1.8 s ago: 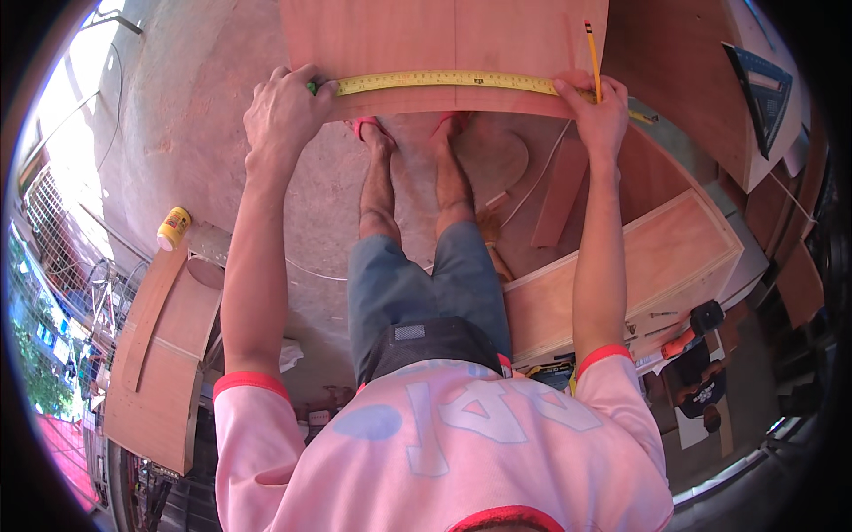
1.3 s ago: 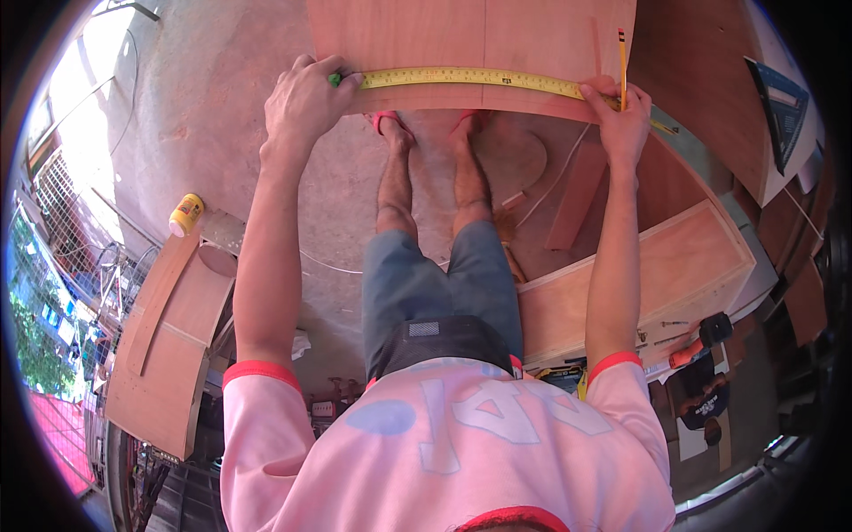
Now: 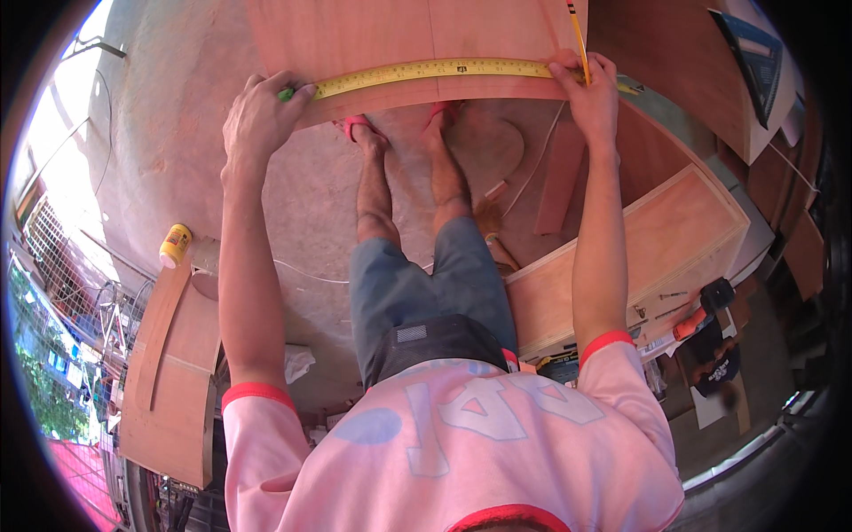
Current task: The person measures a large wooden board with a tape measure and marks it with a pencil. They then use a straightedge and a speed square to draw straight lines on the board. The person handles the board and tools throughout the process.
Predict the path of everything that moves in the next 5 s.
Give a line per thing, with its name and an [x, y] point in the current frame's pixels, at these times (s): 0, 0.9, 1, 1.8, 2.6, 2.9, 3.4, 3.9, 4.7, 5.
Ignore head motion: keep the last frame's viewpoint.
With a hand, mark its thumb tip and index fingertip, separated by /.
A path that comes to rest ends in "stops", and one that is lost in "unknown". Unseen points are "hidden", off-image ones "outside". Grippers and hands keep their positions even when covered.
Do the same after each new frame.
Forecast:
yellow pencil: [579, 41] [581, 49] [582, 48] [588, 49] [592, 51] [596, 47] stops

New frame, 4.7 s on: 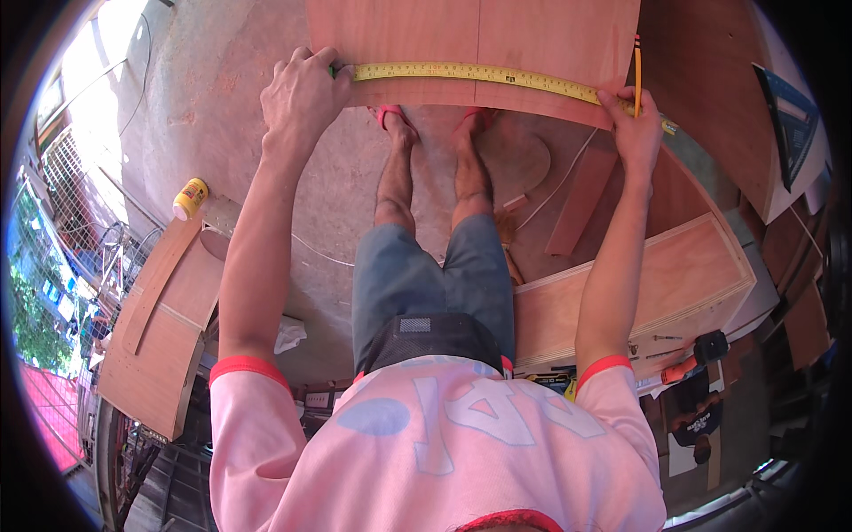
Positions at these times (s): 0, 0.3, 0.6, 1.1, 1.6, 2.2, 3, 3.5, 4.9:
yellow tape measure with green case: [490, 74] [491, 75] [499, 75] [501, 74] [491, 72] [497, 72] [491, 77] [473, 76] [510, 82]
yellow pencil: [638, 76] [636, 75] [634, 73] [633, 71] [637, 70] [639, 69] [594, 62] [509, 35] [657, 112]
right hand: [600, 93]/[620, 99] [601, 91]/[620, 98] [597, 91]/[620, 97] [595, 89]/[619, 97] [601, 89]/[625, 97] [602, 91]/[626, 97] [561, 86]/[585, 85] [482, 73]/[514, 61] [618, 97]/[637, 118]

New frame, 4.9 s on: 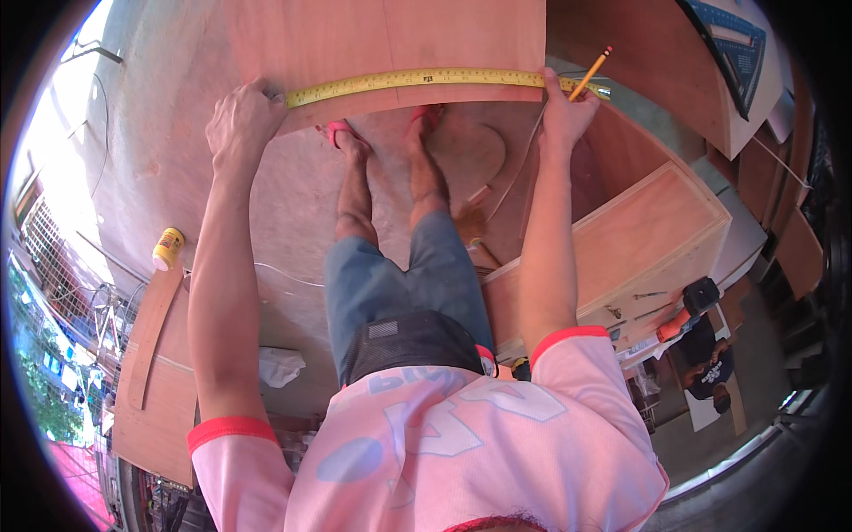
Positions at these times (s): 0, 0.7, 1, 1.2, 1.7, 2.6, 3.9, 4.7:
yellow pencil: [590, 73] [590, 68] [594, 68] [596, 68] [598, 67] [594, 67] [581, 59] [603, 119]
right hand: [546, 67]/[572, 84] [541, 61]/[572, 79] [547, 61]/[573, 77] [552, 62]/[577, 77] [553, 65]/[578, 79] [554, 64]/[575, 78] [547, 61]/[555, 77] [592, 122]/[577, 116]

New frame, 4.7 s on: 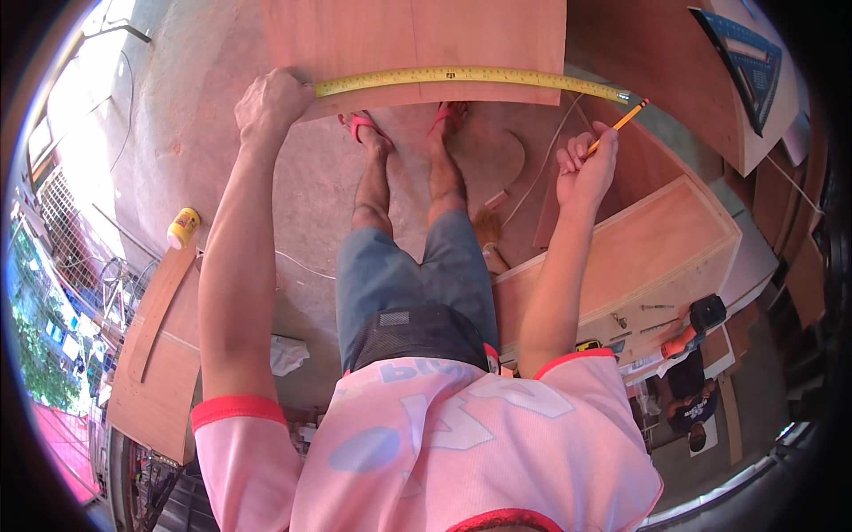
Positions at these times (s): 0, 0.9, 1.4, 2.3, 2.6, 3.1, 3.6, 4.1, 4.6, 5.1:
yellow pencil: [618, 126] [632, 77] [622, 91] [592, 69] [587, 62] [582, 66] [582, 68] [620, 89] [588, 58] [579, 44]
right hand: [608, 129]/[593, 123] [607, 90]/[583, 92] [558, 74]/[561, 71] [531, 71]/[537, 64] [530, 67]/[534, 60] [532, 67]/[535, 58] [536, 69]/[535, 59] [556, 59]/[562, 54] [534, 64]/[538, 56] [531, 63]/[534, 52]

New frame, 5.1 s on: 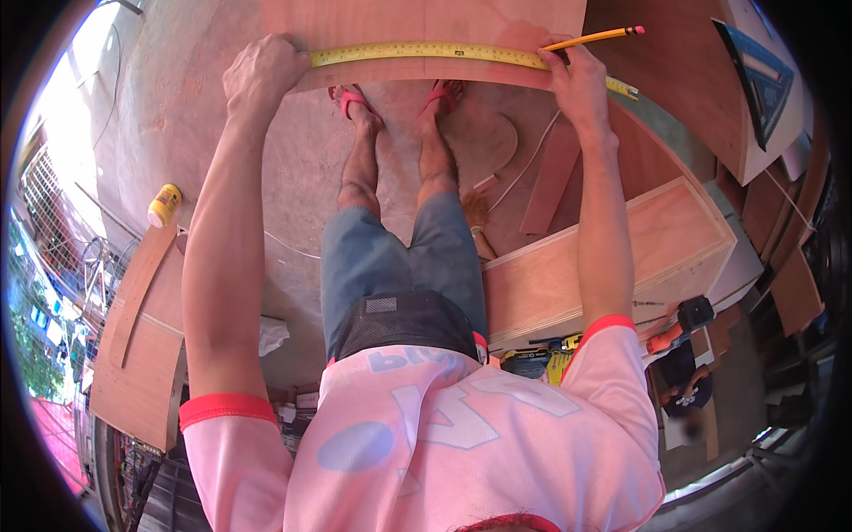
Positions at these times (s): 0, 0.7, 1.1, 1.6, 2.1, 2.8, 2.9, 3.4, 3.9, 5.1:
yellow tape measure with green case: [459, 51] [457, 51] [479, 53] [462, 54] [460, 53] [462, 54] [462, 54] [464, 55] [463, 55] outside
yellow pencil: [595, 36] [631, 56] [444, 15] [365, 17] [367, 24] [358, 33] [381, 20] [349, 5] outside [507, 161]
left hand: [291, 58]/[290, 55] [297, 58]/[291, 59] [298, 58]/[293, 60] [301, 61]/[293, 60] [308, 59]/[296, 58] [306, 61]/[299, 59] [307, 61]/[300, 59] [309, 58]/[301, 59] [309, 58]/[303, 56] [230, 133]/[235, 144]
right hand: [543, 48]/[547, 38] [559, 30]/[565, 23] [373, 43]/[375, 37] [323, 46]/[324, 40] [327, 48]/[323, 41] [328, 36]/[327, 30] [329, 33]/[330, 28] [327, 43]/[325, 37] [325, 44]/[327, 38] [465, 179]/[499, 164]

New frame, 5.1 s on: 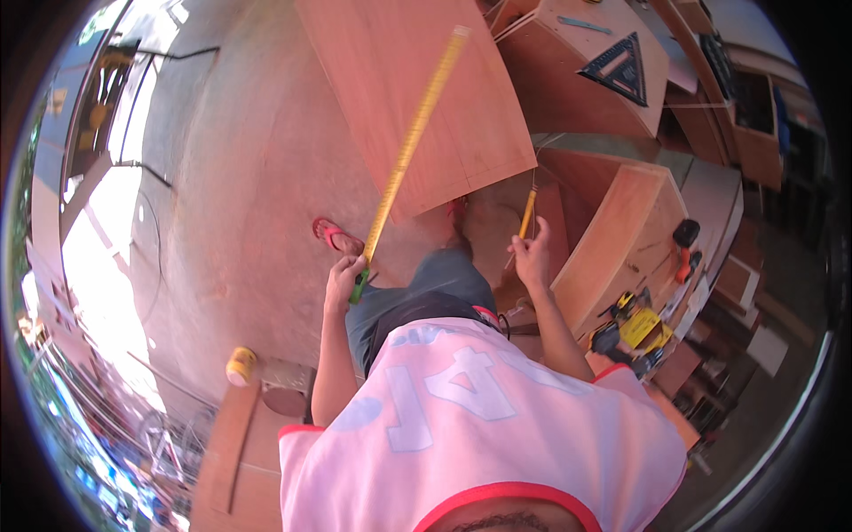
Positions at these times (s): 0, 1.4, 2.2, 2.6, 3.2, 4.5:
yellow tape measure with green case: [407, 153] outside outside outside [380, 8] [383, 7]
yellow pencil: [527, 215] outside outside outside outside outside
left hand: [362, 255]/[363, 265] outside outside outside outside outside
right hand: [513, 235]/[524, 220] outside [274, 28]/[265, 34] [285, 31]/[276, 34] [297, 38]/[286, 43] [284, 44]/[277, 48]

